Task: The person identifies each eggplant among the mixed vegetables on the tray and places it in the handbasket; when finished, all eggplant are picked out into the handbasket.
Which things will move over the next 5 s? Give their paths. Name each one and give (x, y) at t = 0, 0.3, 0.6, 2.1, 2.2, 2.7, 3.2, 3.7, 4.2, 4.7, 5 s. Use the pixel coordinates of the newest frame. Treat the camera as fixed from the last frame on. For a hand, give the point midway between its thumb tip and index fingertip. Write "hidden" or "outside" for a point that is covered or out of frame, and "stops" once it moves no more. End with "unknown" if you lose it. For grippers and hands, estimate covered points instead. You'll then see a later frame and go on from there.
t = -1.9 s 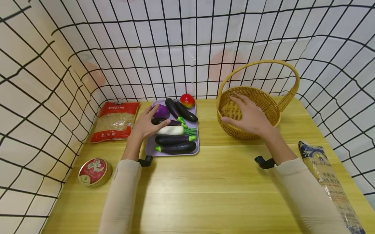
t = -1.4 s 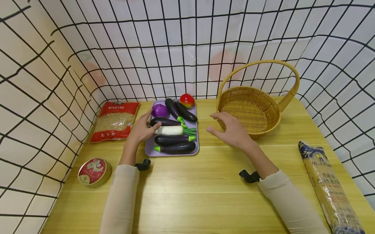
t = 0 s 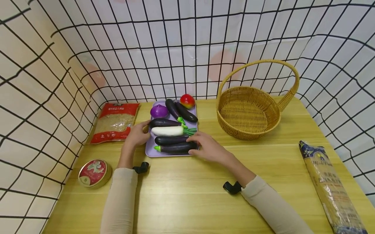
dark eggplant with green stem: (176, 148) (183, 141) (203, 131) (245, 104) (243, 104) stops
right hand: (190, 146) (199, 141) (218, 131) (257, 104) (256, 104) (254, 104) (253, 105) (234, 114) (209, 127) (199, 133) (195, 136)

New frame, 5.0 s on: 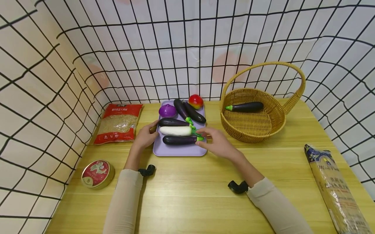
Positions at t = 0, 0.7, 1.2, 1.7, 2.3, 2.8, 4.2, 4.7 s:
dark eggplant with green stem: (182, 140) (179, 141) (179, 141) (187, 137) (209, 132) (234, 122) (244, 113) (246, 120)
right hand: (199, 138) (192, 142) (190, 143) (199, 138) (222, 134) (244, 124) (254, 112) (256, 110)

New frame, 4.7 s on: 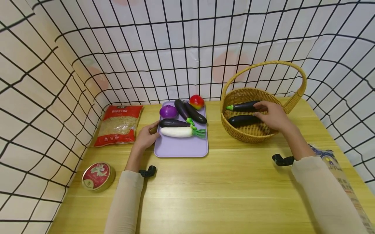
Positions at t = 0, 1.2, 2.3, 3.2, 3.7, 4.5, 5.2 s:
dark eggplant with green stem: (176, 124) (176, 124) (176, 124) (177, 126) (183, 123) (217, 118) (249, 115)
right hand: (256, 110) (203, 122) (190, 123) (190, 128) (196, 124) (233, 119) (265, 114)

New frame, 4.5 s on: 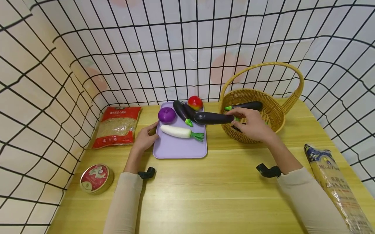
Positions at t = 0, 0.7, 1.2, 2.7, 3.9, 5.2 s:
dark eggplant with green stem: (216, 118) (247, 115) (243, 113) stops
right hand: (232, 119) (263, 114) (256, 113) (214, 118) (189, 120) (185, 118)

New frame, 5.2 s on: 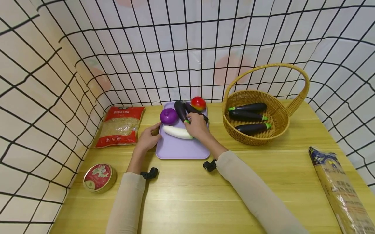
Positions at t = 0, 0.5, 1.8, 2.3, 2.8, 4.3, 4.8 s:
dark eggplant with green stem: (182, 112) (188, 110) (240, 116) (248, 117) (249, 122) stops
right hand: (188, 119) (198, 119) (256, 118) (264, 117) (263, 117) (218, 117) (207, 115)

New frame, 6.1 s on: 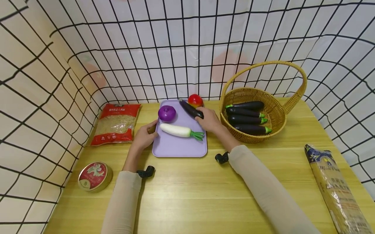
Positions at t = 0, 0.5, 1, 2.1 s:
slender dark eggplant with dull stem: (192, 110) (193, 111) (200, 115) (249, 116)
right hand: (198, 113) (202, 112) (211, 116) (264, 118)

